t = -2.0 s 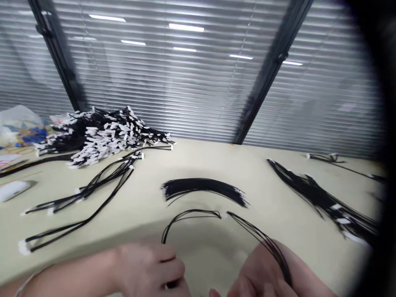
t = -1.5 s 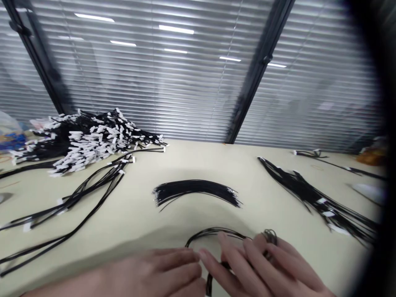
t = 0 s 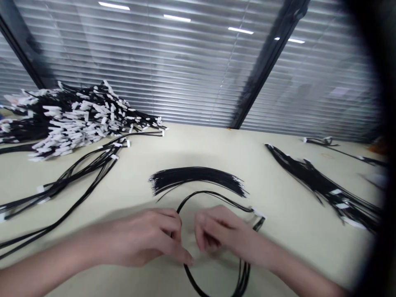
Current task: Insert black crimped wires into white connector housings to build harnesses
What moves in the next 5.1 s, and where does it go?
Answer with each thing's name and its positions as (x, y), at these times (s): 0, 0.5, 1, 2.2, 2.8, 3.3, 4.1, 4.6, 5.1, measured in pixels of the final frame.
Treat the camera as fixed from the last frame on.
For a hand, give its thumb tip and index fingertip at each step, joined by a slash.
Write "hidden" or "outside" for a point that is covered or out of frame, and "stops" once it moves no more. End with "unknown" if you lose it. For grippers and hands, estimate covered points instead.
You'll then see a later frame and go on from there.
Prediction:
black wire harness with white connectors: (184, 260) (184, 251) (184, 251) (181, 251) (180, 248) (178, 247) (176, 242) stops
black crimped wire: hidden hidden hidden (208, 197) (206, 205) (201, 193) (197, 188) (199, 187) (189, 178)
black crimped wire: hidden hidden hidden (209, 194) (207, 204) (197, 189) (190, 189) (191, 188) (170, 188)
black crimped wire: hidden hidden hidden (210, 195) (207, 205) (197, 191) (188, 190) (188, 189) (171, 191)
left hand: (164, 246)/(194, 269) (174, 250)/(198, 270) (176, 256)/(200, 274) (190, 277)/(181, 250) (178, 266)/(190, 252) (173, 262)/(193, 256) (167, 245)/(196, 260) (163, 244)/(195, 260) (159, 243)/(195, 261)
right hand: (196, 217)/(203, 249) (226, 181)/(224, 182) (236, 178)/(234, 185) (186, 222)/(191, 224) (185, 228)/(187, 226) (186, 229)/(186, 231) (183, 223)/(183, 228) (183, 224)/(184, 230) (187, 224)/(186, 228)

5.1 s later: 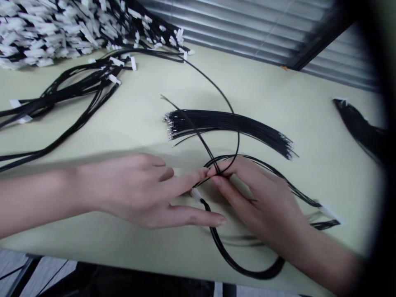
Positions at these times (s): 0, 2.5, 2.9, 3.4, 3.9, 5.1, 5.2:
black crimped wire: (234, 114) (195, 237) (168, 243) (171, 245) stops
black crimped wire: (195, 128) (145, 154) (246, 108) (253, 122) (265, 148) (273, 156) (273, 155)
black crimped wire: (197, 132) (132, 163) (243, 108) (252, 124) (266, 149) (275, 157) (275, 157)
right hand: (216, 177)/(212, 182) (205, 186)/(199, 188) (227, 163)/(224, 163) (216, 174)/(217, 172) (213, 183)/(219, 186) (215, 177)/(217, 178) (214, 179)/(217, 179)

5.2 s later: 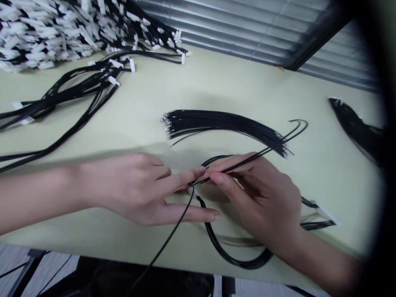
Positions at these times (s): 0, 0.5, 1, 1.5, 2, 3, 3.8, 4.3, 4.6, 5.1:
black crimped wire: (168, 238) (168, 239) (169, 239) (169, 239) (168, 239) (164, 234) (161, 236) (161, 235) stops
black crimped wire: (263, 152) (268, 146) (235, 106) (301, 157) (303, 181) (280, 175) (278, 178) (239, 164) (235, 160) (234, 157)
black crimped wire: (265, 153) (269, 147) (234, 108) (301, 166) (303, 191) (287, 222) (258, 238) (297, 222) (295, 190) (290, 216)
left hand: (170, 190)/(218, 215) (170, 191)/(217, 215) (172, 192)/(218, 216) (172, 191)/(217, 214) (176, 194)/(218, 212) (175, 196)/(210, 213) (192, 210)/(193, 187) (187, 208)/(194, 194) (182, 201)/(199, 198) (187, 207)/(197, 188)
right hand: (209, 176)/(212, 176) (213, 168)/(209, 177) (210, 172)/(213, 177) (214, 174)/(209, 183) (209, 183)/(206, 187) (208, 189)/(198, 189) (201, 190)/(195, 196) (203, 184)/(199, 189) (206, 178)/(203, 184) (203, 183)/(205, 189)

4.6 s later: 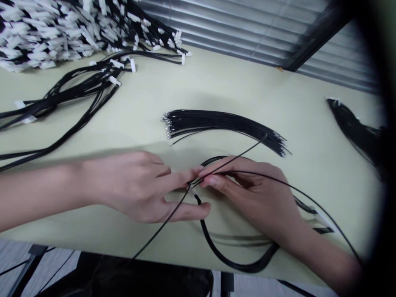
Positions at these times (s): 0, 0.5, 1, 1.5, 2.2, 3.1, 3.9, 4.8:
black crimped wire: (234, 158) (233, 156) (227, 148) (206, 135) (211, 138) (225, 141) (223, 144) (219, 144)
black crimped wire: (291, 186) (286, 211) (236, 228) (222, 232) (197, 187) (183, 237) stops
black crimped wire: hidden hidden hidden hidden hidden (257, 103) (318, 172) (268, 178)
black crimped wire: hidden hidden hidden hidden hidden (260, 104) (297, 158) (286, 183)
left hand: (182, 198)/(199, 196) (187, 204)/(197, 186) (192, 207)/(198, 187) (186, 203)/(192, 191) (185, 203)/(194, 188) (169, 188)/(212, 207) (173, 193)/(210, 210) (181, 202)/(200, 189)
right hand: (206, 176)/(203, 182) (203, 180)/(205, 186) (197, 185)/(205, 197) (195, 188)/(189, 190) (197, 185)/(194, 191) (313, 122)/(304, 123) (219, 166)/(218, 166) (205, 179)/(200, 179)

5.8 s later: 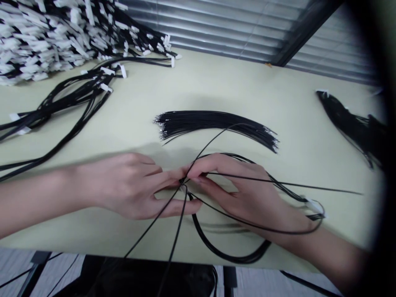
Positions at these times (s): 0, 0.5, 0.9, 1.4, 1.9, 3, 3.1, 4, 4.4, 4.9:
black crimped wire: (272, 182) (285, 170) (276, 182) (271, 174) (232, 162) (256, 143) (252, 142) (242, 159) (280, 167) (221, 113)
black crimped wire: (266, 229) (267, 229) (264, 233) (268, 238) (277, 212) (240, 138) (232, 138) (227, 149) (221, 147) (223, 144)
left hand: (183, 197)/(191, 186) (180, 199)/(191, 190) (185, 207)/(181, 181) (180, 204)/(187, 187) (166, 193)/(200, 204) (163, 190)/(204, 205) (163, 190)/(204, 204) (167, 192)/(204, 204) (165, 192)/(204, 205) (166, 192)/(198, 197)
right hand: (198, 177)/(189, 178) (199, 179)/(192, 182) (192, 181)/(185, 185) (199, 181)/(195, 169) (212, 217)/(212, 198) (208, 149)/(208, 164) (207, 153)/(214, 163) (192, 178)/(189, 182) (193, 176)/(189, 179) (194, 177)/(192, 184)

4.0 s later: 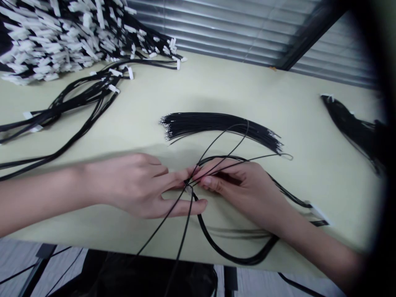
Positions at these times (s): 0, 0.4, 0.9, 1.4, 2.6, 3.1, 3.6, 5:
black crimped wire: (213, 141) (213, 141) (213, 142) (212, 140) (216, 138) (216, 138) (209, 133) (209, 139)
black crimped wire: (184, 235) (184, 235) (185, 236) (181, 236) (173, 233) (174, 234) (176, 235) (179, 233)
black crimped wire: (247, 161) (285, 170) (228, 116) (230, 149) (239, 146) (237, 144) (228, 134) (227, 139)
black crimped wire: (233, 151) (226, 149) (229, 147) (220, 143) (233, 145) (232, 142) (224, 135) (221, 139)
black crimped wire: hidden hidden hidden hidden hidden hidden (322, 81) (242, 179)
left hand: (172, 192)/(209, 204) (171, 191)/(209, 205) (171, 191)/(203, 197) (172, 196)/(190, 190) (166, 187)/(209, 204) (166, 187)/(209, 203) (166, 188)/(208, 205) (179, 201)/(206, 198)

